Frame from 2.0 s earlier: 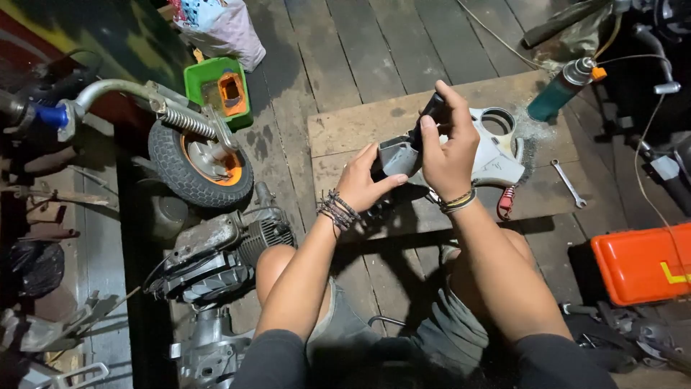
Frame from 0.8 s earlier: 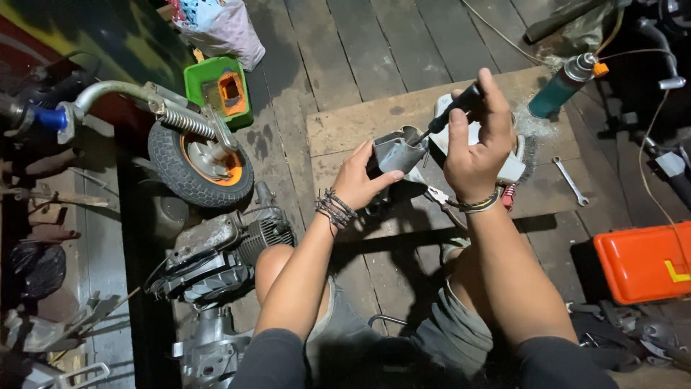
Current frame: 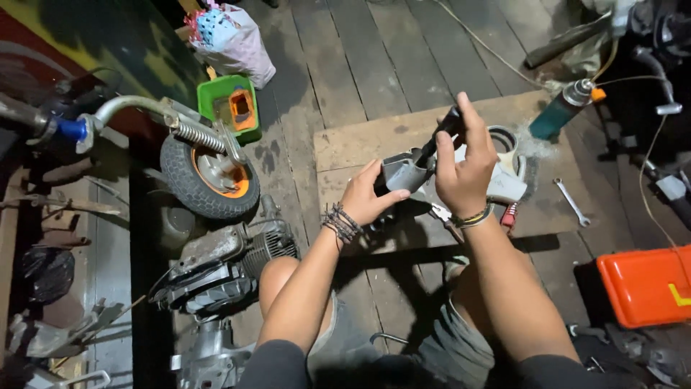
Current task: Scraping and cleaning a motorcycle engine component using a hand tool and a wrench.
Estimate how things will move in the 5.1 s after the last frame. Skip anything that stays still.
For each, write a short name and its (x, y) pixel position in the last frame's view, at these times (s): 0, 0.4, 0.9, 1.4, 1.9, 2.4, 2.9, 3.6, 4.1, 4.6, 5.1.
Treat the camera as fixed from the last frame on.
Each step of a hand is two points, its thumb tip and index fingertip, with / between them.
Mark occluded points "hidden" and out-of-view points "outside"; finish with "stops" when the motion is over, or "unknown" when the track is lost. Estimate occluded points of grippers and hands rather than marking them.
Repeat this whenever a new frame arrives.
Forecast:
grey metal scooter handlebar housing: (401, 179) (399, 178) (400, 178) (399, 175) (385, 174) (377, 182) (364, 185) (370, 180) (383, 184) (383, 178) (398, 184)
black-handled screwdriver: (436, 140) (431, 136) (430, 138) (491, 119) (487, 146) (470, 184) (447, 195) (427, 194) (425, 198) (415, 198) (418, 202)
left hand: (408, 195)/(397, 168) (408, 194)/(396, 167) (408, 194)/(396, 168) (401, 189)/(390, 156) (386, 185)/(374, 155) (394, 195)/(364, 160) (397, 190)/(370, 175) (401, 190)/(364, 158) (415, 198)/(384, 160) (414, 196)/(374, 156) (423, 207)/(400, 174)
right hand: (446, 131)/(463, 94) (434, 132)/(446, 96) (437, 132)/(450, 97) (518, 117)/(560, 89) (508, 131)/(517, 136) (482, 183)/(498, 180) (468, 193)/(471, 186) (446, 193)/(447, 186) (441, 203)/(444, 194) (429, 201)/(433, 193) (422, 191)/(420, 198)

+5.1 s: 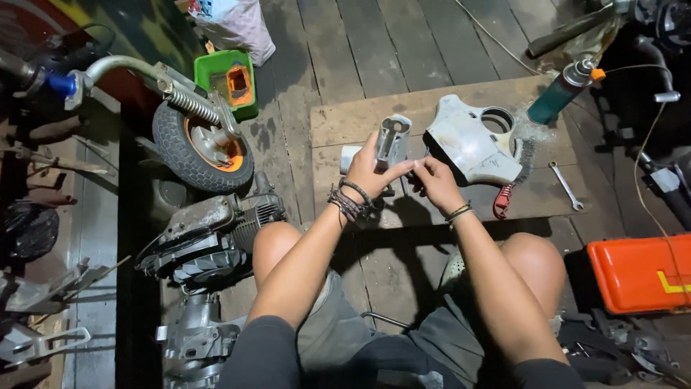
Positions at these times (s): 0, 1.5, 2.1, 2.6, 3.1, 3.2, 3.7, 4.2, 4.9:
right hand: (416, 162)/(413, 169) (426, 166)/(425, 183) (419, 180)/(426, 179) (426, 173)/(427, 187) (419, 183)/(430, 173) (420, 182)/(429, 178) (427, 170)/(428, 180) (423, 174)/(427, 169) (423, 168)/(427, 173)

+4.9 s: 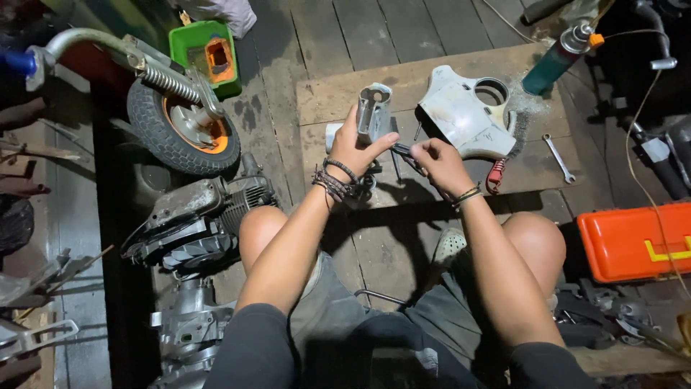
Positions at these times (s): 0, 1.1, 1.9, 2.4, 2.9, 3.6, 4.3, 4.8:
right hand: (415, 147)/(419, 152) (410, 153)/(417, 165) (413, 156)/(420, 154) (418, 147)/(422, 167) (411, 159)/(422, 155) (417, 150)/(422, 163) (414, 154)/(418, 163) (415, 152)/(417, 155)

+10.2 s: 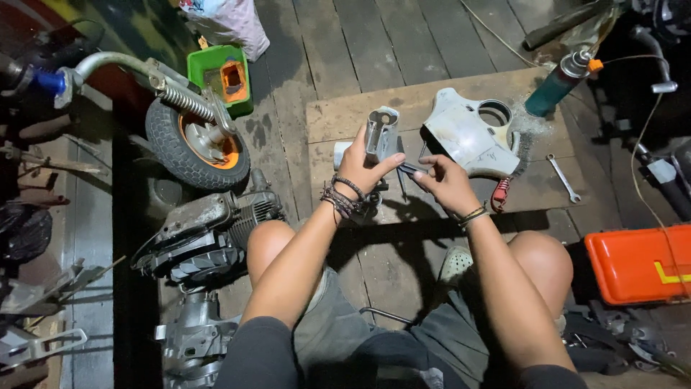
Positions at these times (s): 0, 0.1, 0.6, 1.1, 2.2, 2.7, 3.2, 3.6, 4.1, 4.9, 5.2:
right hand: (418, 176)/(424, 165) (418, 180)/(427, 160) (417, 177)/(423, 165) (419, 180)/(423, 161) (422, 178)/(425, 165) (422, 179)/(427, 165) (418, 183)/(426, 167) (418, 176)/(422, 179) (420, 180)/(425, 166) stops

